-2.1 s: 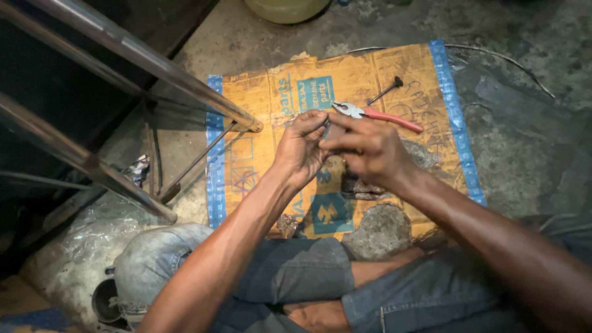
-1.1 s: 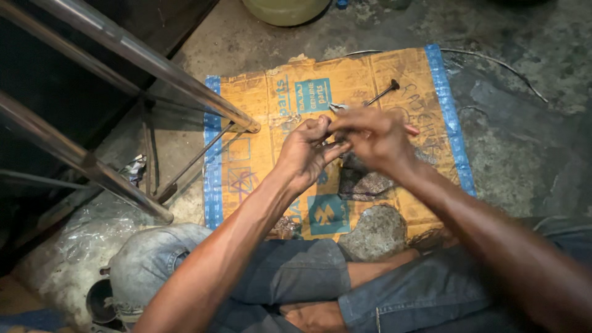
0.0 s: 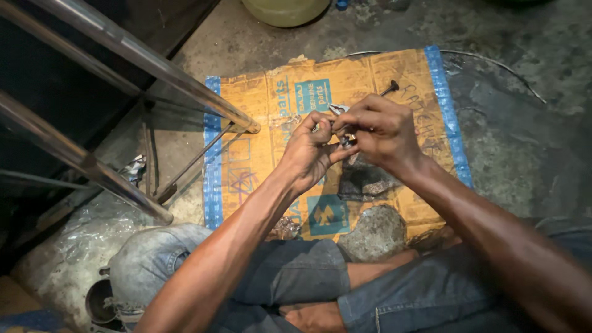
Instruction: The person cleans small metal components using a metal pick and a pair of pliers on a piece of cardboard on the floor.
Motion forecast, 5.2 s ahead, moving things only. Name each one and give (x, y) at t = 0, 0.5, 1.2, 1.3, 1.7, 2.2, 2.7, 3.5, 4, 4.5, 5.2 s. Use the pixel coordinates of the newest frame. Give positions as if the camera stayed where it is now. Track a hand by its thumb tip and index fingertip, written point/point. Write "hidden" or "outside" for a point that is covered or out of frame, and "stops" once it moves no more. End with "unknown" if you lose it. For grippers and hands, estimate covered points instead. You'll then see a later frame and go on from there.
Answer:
small spool-shaped metal part: (345, 139) (346, 129) (341, 130) (341, 130) (335, 128) (337, 131) (331, 121) (335, 124) (336, 131) (337, 129) (332, 121)
small dark piece of sandpaper: (340, 132) (364, 105) (352, 123) (352, 125) (347, 126) (347, 128) (344, 126) (347, 123) (347, 126) (348, 126) (361, 99)
left hand: (327, 121)/(328, 127) (340, 128)/(346, 124) (342, 134)/(349, 128) (340, 134)/(348, 129) (338, 130)/(344, 123) (338, 131)/(345, 127) (334, 124)/(342, 119) (337, 128)/(345, 120) (339, 132)/(344, 125) (337, 131)/(345, 125) (334, 122)/(340, 117)
right hand: (360, 124)/(338, 121) (366, 105)/(359, 98) (351, 118)/(346, 117) (350, 117)/(344, 116) (342, 114)/(337, 119) (346, 113)/(341, 117) (339, 118)/(336, 115) (343, 113)/(337, 113) (341, 117)/(337, 117) (344, 117)/(340, 116) (356, 101)/(351, 92)

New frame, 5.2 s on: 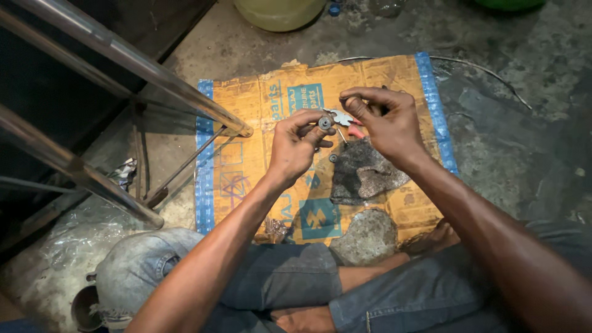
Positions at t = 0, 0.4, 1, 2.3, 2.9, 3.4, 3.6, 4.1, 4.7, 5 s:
small spool-shaped metal part: (325, 123) (325, 124) (330, 133) (329, 132) (333, 134) stops
small dark piece of sandpaper: (352, 102) (341, 116) (340, 128) (339, 131) (342, 133) hidden hidden hidden (360, 112) (345, 127)
left hand: (327, 125)/(333, 119) (328, 128)/(332, 119) (330, 136)/(334, 127) (331, 135)/(337, 129) (333, 138)/(337, 133) (333, 137)/(338, 131) (332, 136)/(337, 135) (323, 153)/(338, 142) (332, 136)/(341, 141) (332, 131)/(338, 142)
right hand: (348, 104)/(343, 95) (342, 121)/(340, 103) (335, 121)/(333, 115) (335, 120)/(332, 115) (336, 122)/(333, 121) (339, 123)/(334, 121) (336, 122)/(330, 118) (349, 129)/(332, 134) (364, 110)/(354, 106) (347, 121)/(339, 113)

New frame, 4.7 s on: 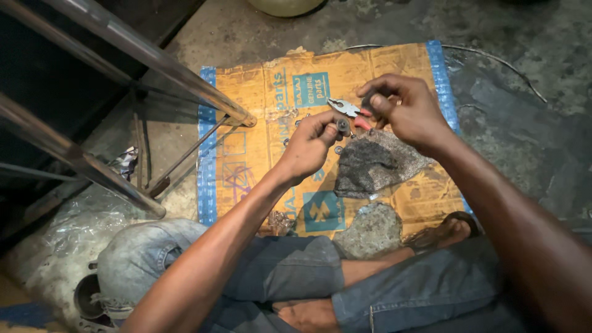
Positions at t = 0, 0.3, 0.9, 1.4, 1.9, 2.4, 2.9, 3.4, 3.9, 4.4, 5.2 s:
small dark piece of sandpaper: (368, 101) (353, 116) (347, 116) hidden hidden hidden hidden hidden hidden hidden hidden
left hand: (338, 125)/(348, 131) (338, 120)/(344, 132) (338, 126)/(349, 135) (342, 137)/(338, 146) (337, 137)/(331, 153) (339, 133)/(325, 150) (330, 144)/(324, 153) (330, 142)/(330, 153) (323, 136)/(325, 143) (324, 141)/(324, 148) (330, 134)/(320, 149)
right hand: (373, 98)/(362, 94) (355, 110)/(346, 101) (354, 114)/(348, 104) (364, 130)/(341, 135) (356, 139)/(334, 138) (347, 146)/(334, 146) (349, 145)/(332, 140) (350, 137)/(334, 135) (348, 127)/(328, 128) (345, 131)/(327, 130) (348, 138)/(329, 130)

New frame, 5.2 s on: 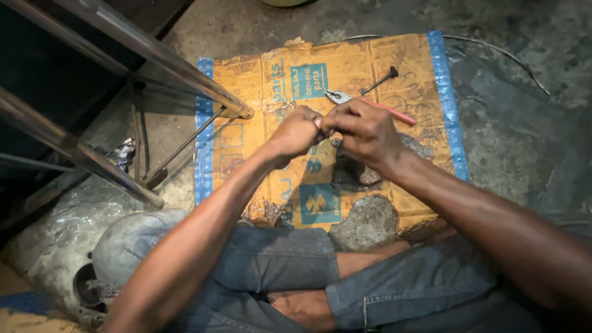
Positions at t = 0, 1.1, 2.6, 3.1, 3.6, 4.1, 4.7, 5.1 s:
small spool-shaped metal part: hidden (326, 112) hidden hidden (318, 117) (328, 124) (323, 131) (326, 133)
small dark piece of sandpaper: hidden (336, 98) hidden hidden (349, 111) hidden hidden hidden
left hand: (326, 125)/(316, 141) (324, 116)/(329, 111) (319, 133)/(322, 141) (319, 133)/(319, 140) (315, 116)/(321, 117) (323, 127)/(325, 125) (320, 127)/(323, 126) (319, 130)/(322, 127)
right hand: (344, 129)/(324, 121) (348, 100)/(345, 93) (344, 140)/(324, 135) (339, 135)/(322, 132) (348, 112)/(347, 109) (337, 117)/(331, 108) (346, 122)/(326, 120) (333, 127)/(327, 122)

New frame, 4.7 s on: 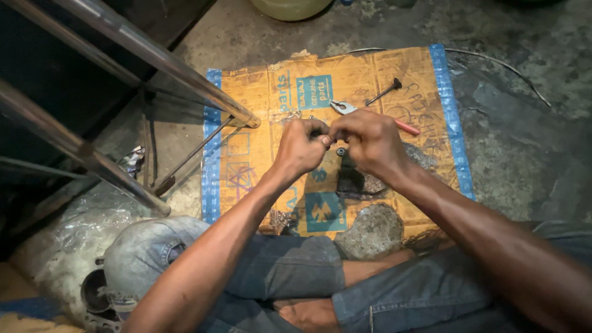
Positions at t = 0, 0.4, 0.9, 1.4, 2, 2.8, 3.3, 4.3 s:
small spool-shaped metal part: (330, 140) (333, 142) (308, 109) (304, 111) (320, 121) (337, 132) (341, 136) hidden
small dark piece of sandpaper: hidden hidden (350, 122) (357, 119) (352, 108) (342, 120) hidden hidden
left hand: (327, 136)/(330, 134) (326, 138)/(328, 136) (306, 106)/(314, 104) (296, 108)/(309, 106) (314, 115)/(325, 109) (330, 130)/(333, 119) (333, 134)/(332, 119) (327, 133)/(332, 114)
right hand: (353, 131)/(334, 129) (340, 136)/(334, 131) (356, 125)/(354, 121) (362, 117)/(352, 108) (351, 114)/(348, 103) (357, 117)/(338, 114) (362, 119)/(338, 120) (356, 131)/(338, 123)

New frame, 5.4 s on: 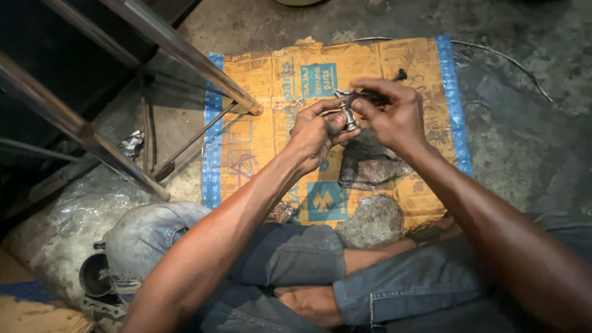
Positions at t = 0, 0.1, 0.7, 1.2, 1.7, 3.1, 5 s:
small spool-shaped metal part: (349, 117) (347, 123) (339, 128) (346, 122) (346, 120) (337, 111) (329, 123)
small dark piece of sandpaper: (350, 99) (345, 110) (337, 119) (351, 109) (359, 103) (357, 110) (350, 82)
left hand: (340, 116)/(345, 104) (340, 117)/(343, 104) (339, 117)/(340, 107) (337, 120)/(339, 108) (339, 120)/(345, 105) (331, 103)/(333, 89) (320, 109)/(327, 106)
right hand: (354, 105)/(353, 87) (349, 109)/(345, 101) (358, 110)/(346, 105) (361, 104)/(350, 99) (364, 102)/(357, 94) (366, 110)/(353, 103) (341, 98)/(328, 93)

